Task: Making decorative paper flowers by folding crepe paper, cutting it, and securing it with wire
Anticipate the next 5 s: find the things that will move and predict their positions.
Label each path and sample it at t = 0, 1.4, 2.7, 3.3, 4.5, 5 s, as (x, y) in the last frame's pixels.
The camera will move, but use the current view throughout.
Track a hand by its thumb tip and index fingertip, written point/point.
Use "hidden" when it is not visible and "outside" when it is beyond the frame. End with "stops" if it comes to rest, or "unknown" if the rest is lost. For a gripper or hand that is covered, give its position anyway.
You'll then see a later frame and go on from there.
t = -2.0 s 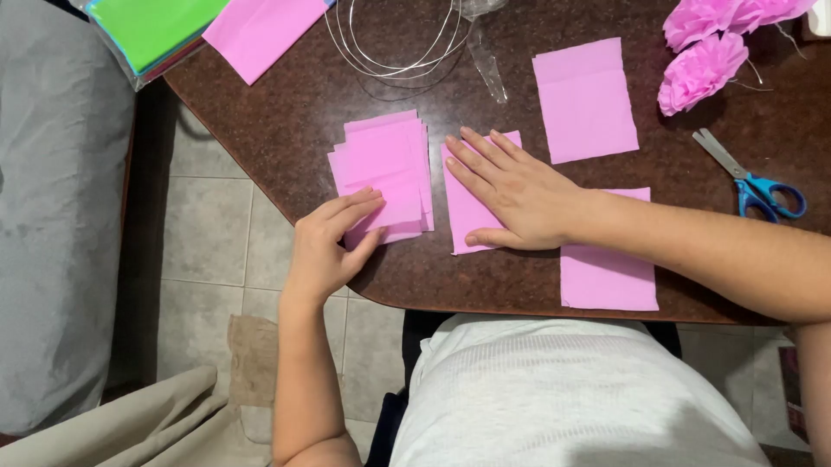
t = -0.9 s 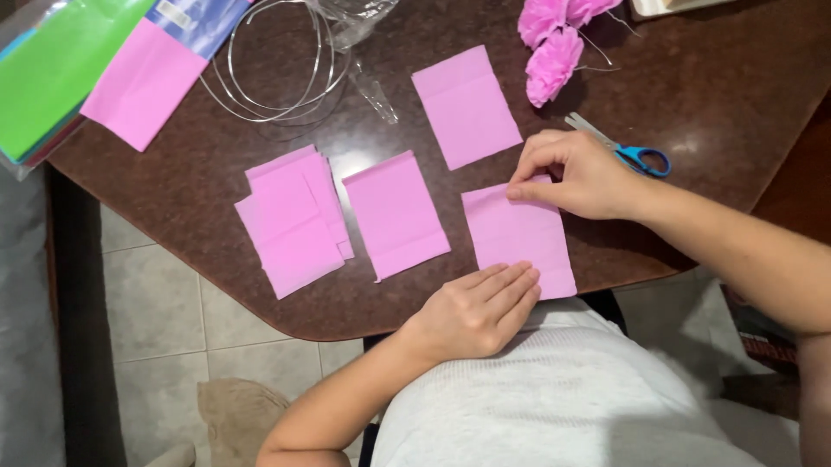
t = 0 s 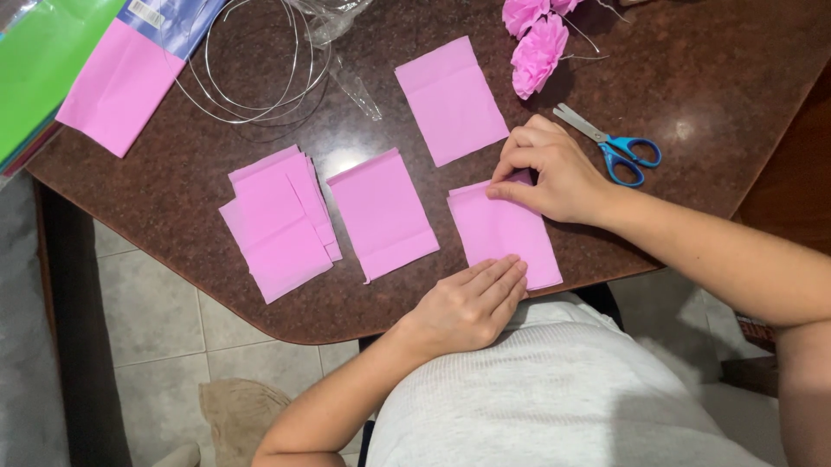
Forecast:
pink crepe paper sheet: (275, 241) (275, 241) (266, 238) (415, 212) (449, 99) (448, 102)
left hand: (519, 298)/(527, 282) (298, 273)/(298, 261) (262, 273)/(261, 272) (419, 272)/(425, 267) (462, 153)/(465, 140) (459, 153)/(464, 144)
right hand: (485, 190)/(497, 183) (473, 264)/(447, 213) (422, 286)/(398, 266) (394, 173)/(394, 168) (428, 56)/(428, 53) (427, 61)/(426, 55)

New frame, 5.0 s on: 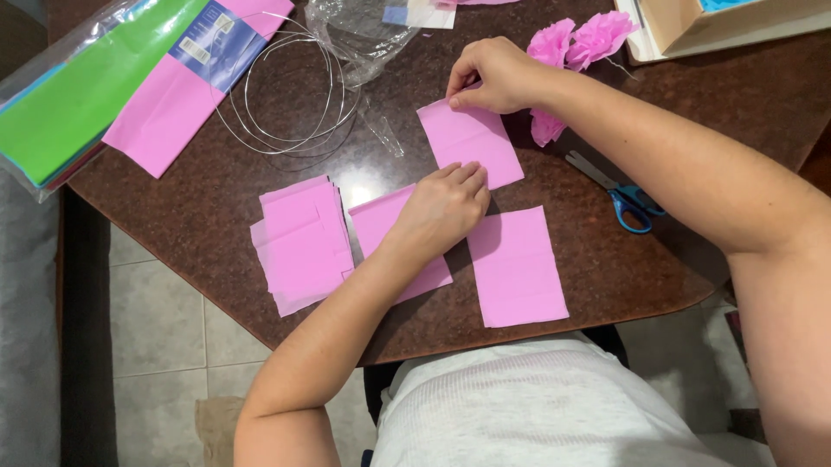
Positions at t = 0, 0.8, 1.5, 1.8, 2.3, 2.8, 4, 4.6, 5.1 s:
pink crepe paper sheet: (299, 259) (299, 259) (296, 276) (293, 273) (345, 277) (396, 257) stops
pink crepe paper sheet: hidden hidden hidden hidden (275, 257) (275, 257) (275, 257) (270, 264) (389, 267)
left hand: (479, 193)/(483, 184) (289, 288)/(284, 268) (308, 311)/(299, 295) (314, 312)/(294, 291) (333, 328)/(336, 335) (389, 321)/(395, 308) (302, 301)/(294, 280) (317, 299)/(276, 274) (336, 305)/(288, 283)
right hand: (451, 106)/(451, 100) (347, 195)/(331, 186) (301, 294)/(280, 247) (285, 238)/(289, 231) (339, 217)/(338, 210) (391, 203)/(390, 195) (347, 199)/(349, 190) (287, 221)/(293, 219) (417, 199)/(419, 194)

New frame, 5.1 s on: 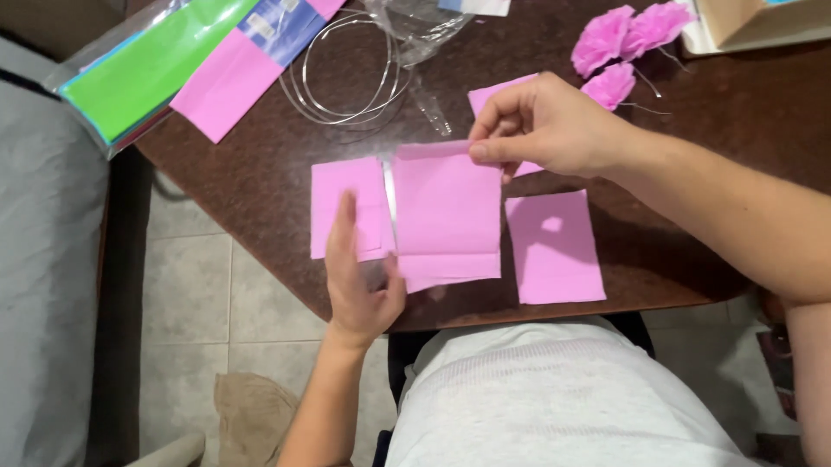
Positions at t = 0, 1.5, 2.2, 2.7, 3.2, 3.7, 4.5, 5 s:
pink crepe paper sheet: (448, 211) (573, 245) (552, 250) (550, 259) stops
pink crepe paper sheet: hidden (371, 321) (397, 313) (496, 252) (513, 132) (510, 133) (520, 124) (514, 133)
left hand: (386, 256)/(350, 222) (344, 332)/(349, 325) (360, 329)/(358, 330) (468, 259)/(470, 257) (436, 241)/(436, 229) (402, 237)/(403, 233) (497, 159)/(490, 147) (474, 152)/(464, 128)
right hand: (472, 159)/(473, 155) (594, 190)/(587, 180) (560, 206)/(558, 193) (581, 251)/(491, 185) (520, 95)/(516, 90) (519, 97)/(517, 92) (511, 90)/(510, 82) (504, 98)/(506, 89)

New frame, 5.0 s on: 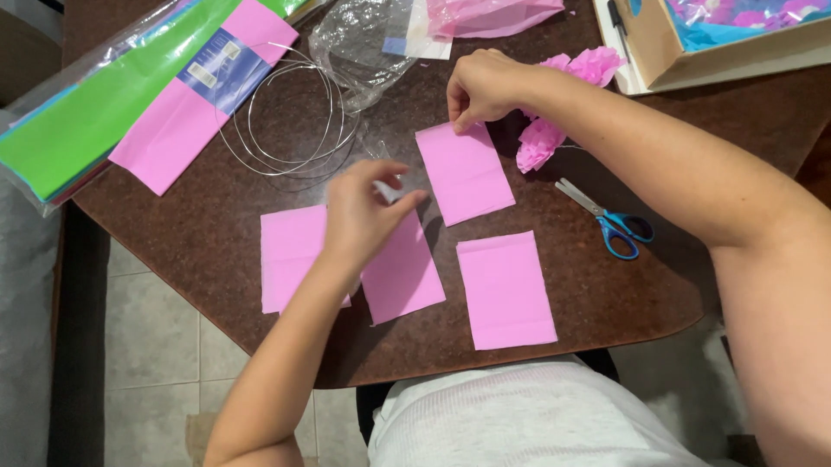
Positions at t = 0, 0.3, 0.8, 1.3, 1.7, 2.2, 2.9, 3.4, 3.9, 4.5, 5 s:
pink crepe paper sheet: (465, 173) (449, 165) stops
pink crepe paper sheet: (293, 256) (293, 256) (293, 256) (288, 266) (257, 265) (342, 309) (359, 312) (385, 300) (382, 265) (383, 279) (383, 279)
pink crepe paper sheet: hidden hidden hidden hidden hidden hidden hidden (318, 329) (285, 345) (320, 333) (488, 288)
left hand: (425, 195)/(413, 172) (277, 241)/(270, 240) (296, 314)/(290, 288) (287, 302)/(290, 298) (248, 273)/(222, 256) (301, 281)/(310, 272) (325, 300)/(318, 278) (266, 317)/(261, 300) (220, 341)/(217, 323) (263, 327)/(263, 310) (458, 245)/(451, 228)
right hand: (456, 133)/(457, 124) (449, 166)/(444, 151) (434, 220)/(410, 170) (377, 307)/(361, 281) (282, 263)/(277, 260) (369, 274)/(370, 266) (401, 282)/(398, 280) (418, 249)/(417, 244) (418, 214)/(414, 212) (414, 203)/(420, 183) (525, 317)/(551, 309)

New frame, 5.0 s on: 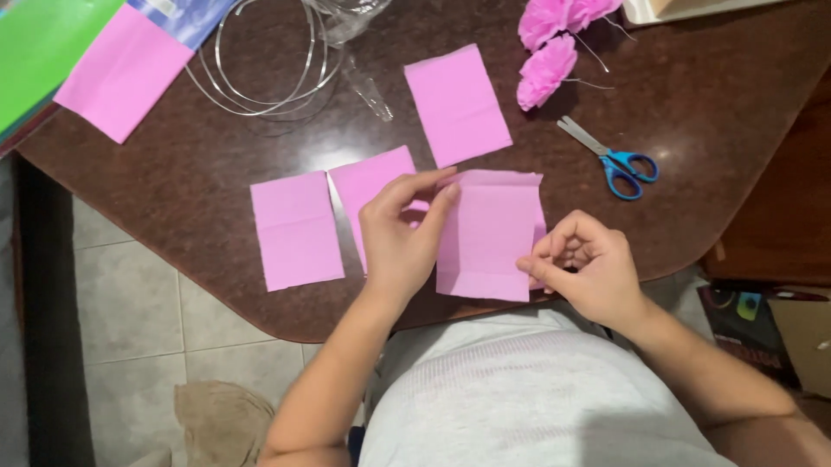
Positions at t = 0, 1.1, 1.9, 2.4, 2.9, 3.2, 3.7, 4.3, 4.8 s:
pink crepe paper sheet: (488, 235) (514, 236) stops
pink crepe paper sheet: (297, 231) (297, 231) (297, 231) (299, 241) (442, 135) (424, 139) (483, 100) (455, 106) (453, 108)
pink crepe paper sheet: hidden hidden hidden hidden hidden hidden (433, 170) (258, 74) (253, 85)
left hand: (457, 188)/(450, 169) (469, 198)/(466, 192) (293, 279)/(283, 250) (273, 257)/(273, 264) (412, 110)/(414, 103) (424, 116)/(418, 145) (438, 148)/(437, 135) (272, 71)/(274, 71) (280, 73)/(281, 82)
right hand: (525, 264)/(553, 255) (553, 255)/(568, 235) (556, 230)/(582, 226) (468, 251)/(479, 235) (451, 109)/(462, 79) (443, 102)/(460, 72) (502, 18)/(513, 18) (461, 56)/(464, 49) (458, 60)/(460, 56)

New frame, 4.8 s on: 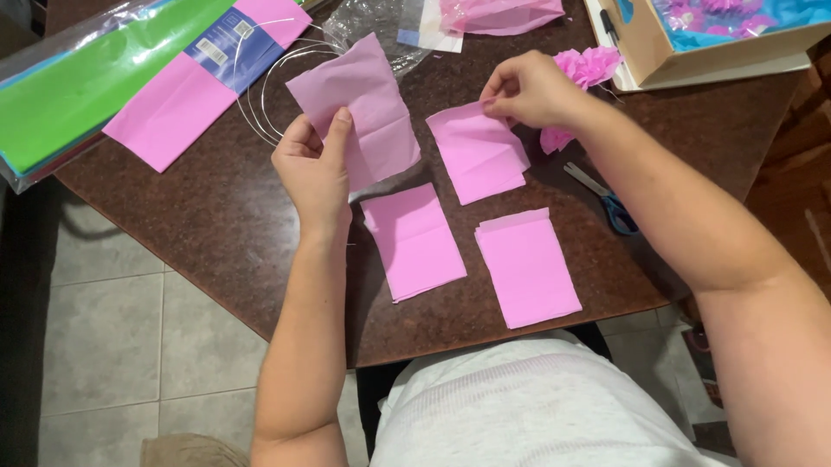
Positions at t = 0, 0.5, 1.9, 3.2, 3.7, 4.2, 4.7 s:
pink crepe paper sheet: (414, 243) (414, 243) (414, 243) (414, 243) (414, 243) (414, 243) (427, 254)
pink crepe paper sheet: (356, 114) (366, 121) (563, 254) (563, 254) (530, 265) (539, 233) (547, 239)
small pink paper scrap: (343, 250) (343, 250) (343, 250) (343, 250) (344, 253) (318, 239) (290, 224)
left hand: (345, 112)/(343, 119) (353, 114)/(350, 111) (460, 161)/(452, 151) (458, 155)/(449, 145) (337, 246)/(339, 240) (324, 255)/(324, 234) (433, 316)/(419, 279)
right hand: (483, 111)/(485, 108) (479, 118)/(483, 118) (724, 303)/(751, 285) (774, 389)/(779, 406) (531, 304)/(512, 262) (507, 277)/(491, 236) (429, 245)/(425, 215)

